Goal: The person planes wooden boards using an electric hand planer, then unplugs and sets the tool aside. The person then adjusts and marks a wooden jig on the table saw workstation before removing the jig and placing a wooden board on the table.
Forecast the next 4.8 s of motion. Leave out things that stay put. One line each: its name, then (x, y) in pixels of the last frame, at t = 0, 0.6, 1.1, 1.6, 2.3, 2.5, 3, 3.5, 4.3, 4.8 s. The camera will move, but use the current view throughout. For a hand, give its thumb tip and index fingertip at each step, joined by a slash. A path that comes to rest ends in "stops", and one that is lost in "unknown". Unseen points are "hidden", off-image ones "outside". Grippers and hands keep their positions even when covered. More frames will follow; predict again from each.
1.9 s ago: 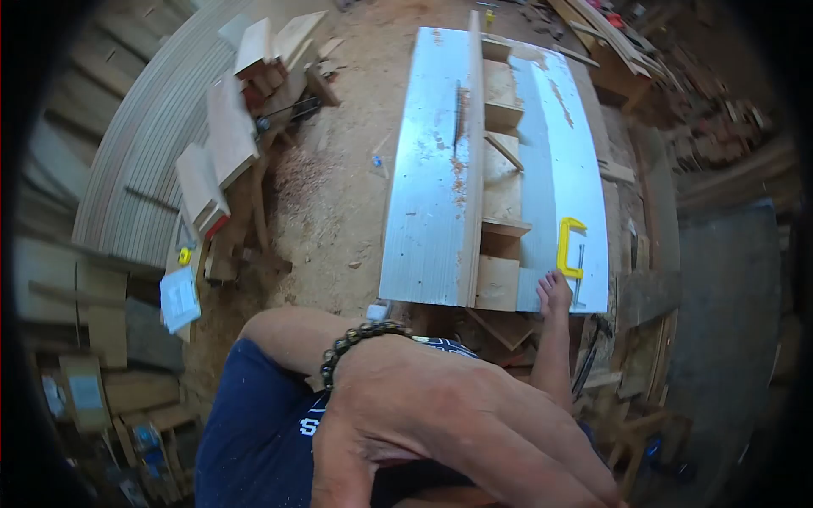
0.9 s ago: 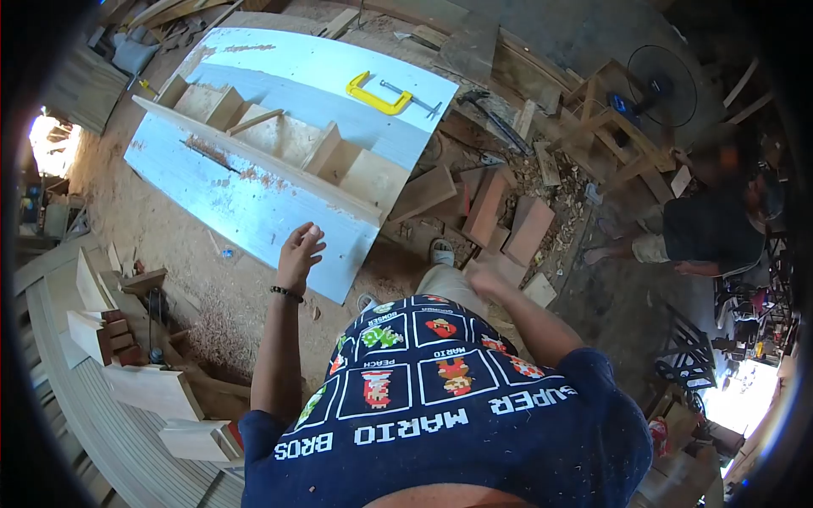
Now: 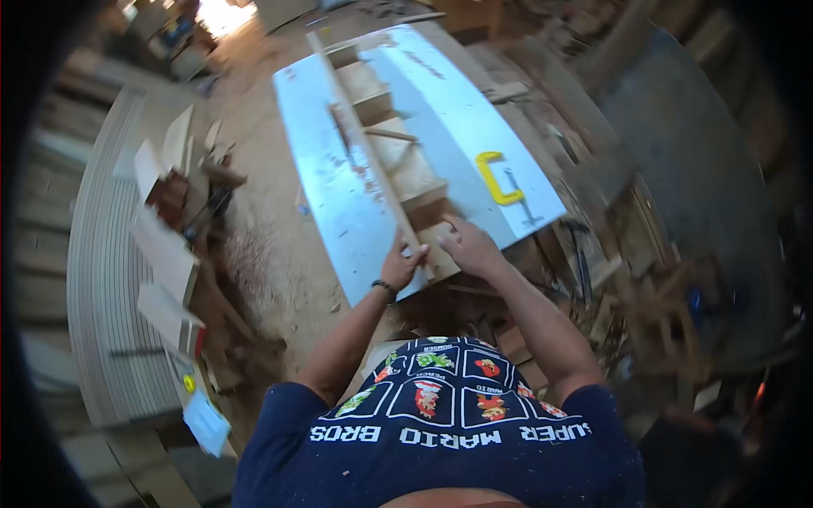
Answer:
wooden fence jig with braces: (389, 155) (367, 160) (391, 152) (393, 147) stops
left hand: (423, 247)/(401, 231) (399, 321)/(387, 288) (401, 325)/(377, 304) (408, 232)/(393, 230) (420, 228)/(397, 221) (419, 230)/(393, 225) stops
right hand: (439, 240)/(446, 219) (419, 267)/(415, 255) (415, 272)/(420, 260) (487, 250)/(493, 229) (483, 255)/(490, 224) stops

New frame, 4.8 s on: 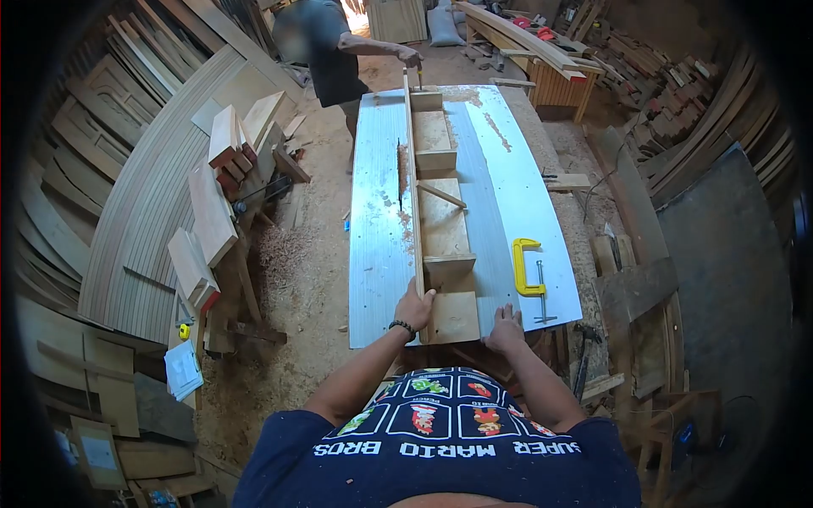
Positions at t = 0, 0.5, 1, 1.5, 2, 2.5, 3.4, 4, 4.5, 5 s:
left hand: (432, 292)/(412, 279) (432, 292)/(411, 278) (431, 291)/(414, 278) (431, 291)/(414, 278) (433, 292)/(413, 278) (435, 281)/(415, 271) (424, 206)/(411, 199) (424, 205)/(412, 195) (425, 203)/(414, 192) (425, 204)/(407, 188)
right hand: (484, 339)/(503, 306) (484, 339)/(503, 306) (484, 338)/(502, 306) (484, 338)/(502, 306) (485, 337)/(502, 306) (473, 332)/(492, 314) (461, 346)/(484, 332) stops

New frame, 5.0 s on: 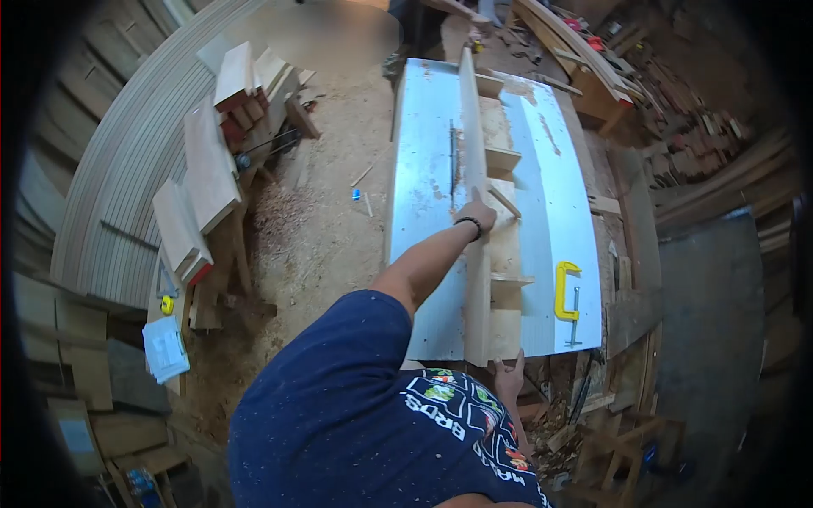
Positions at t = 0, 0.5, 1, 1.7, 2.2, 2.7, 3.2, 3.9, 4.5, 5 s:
wooden fence jig with braces: (493, 207) (495, 209) (494, 207) (513, 206) (548, 213) (524, 279) (535, 321) (595, 421) (612, 420) (627, 395)
left hand: (490, 211)/(468, 186) (490, 211)/(470, 186) (490, 212)/(469, 185) (507, 208)/(488, 180) (539, 200)/(531, 182) (513, 275)/(507, 247) (534, 275)/(524, 281) (594, 408)/(595, 404) (606, 408)/(598, 406) (530, 405)/(529, 392)
right hand: (497, 361)/(524, 351) (498, 360)/(524, 349) (498, 359)/(523, 346) (500, 355)/(526, 348) (511, 342)/(533, 343) (492, 409)/(477, 406) (495, 440)/(477, 446) outside/(479, 505) (538, 471)/(538, 466) (590, 427)/(590, 425)

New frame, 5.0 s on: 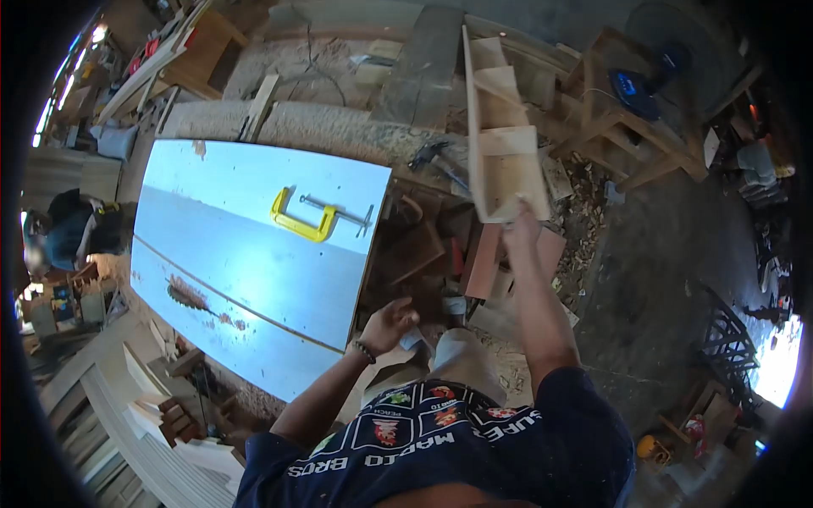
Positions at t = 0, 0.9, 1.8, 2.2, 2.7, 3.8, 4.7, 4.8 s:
wooden fence jig with braces: (500, 124) (528, 122) (493, 77) stops
dark wide wooden board: (422, 70) (422, 70) (422, 70) (422, 70) (416, 71) (431, 89) (224, 290) (221, 290)
left hand: (414, 316)/(407, 298) (426, 348)/(419, 333) (401, 262)/(395, 242) (381, 160)/(361, 149) (375, 150)/(366, 149) (405, 130)/(409, 135) (321, 364)/(325, 352) (317, 362)/(322, 351)
right hand: (521, 198)/(520, 194) (523, 205)/(522, 197) (439, 183)/(439, 181) (404, 123)/(410, 120) (437, 102)/(450, 110) (487, 130)/(488, 136) (321, 297)/(314, 274) (318, 296)/(313, 272)

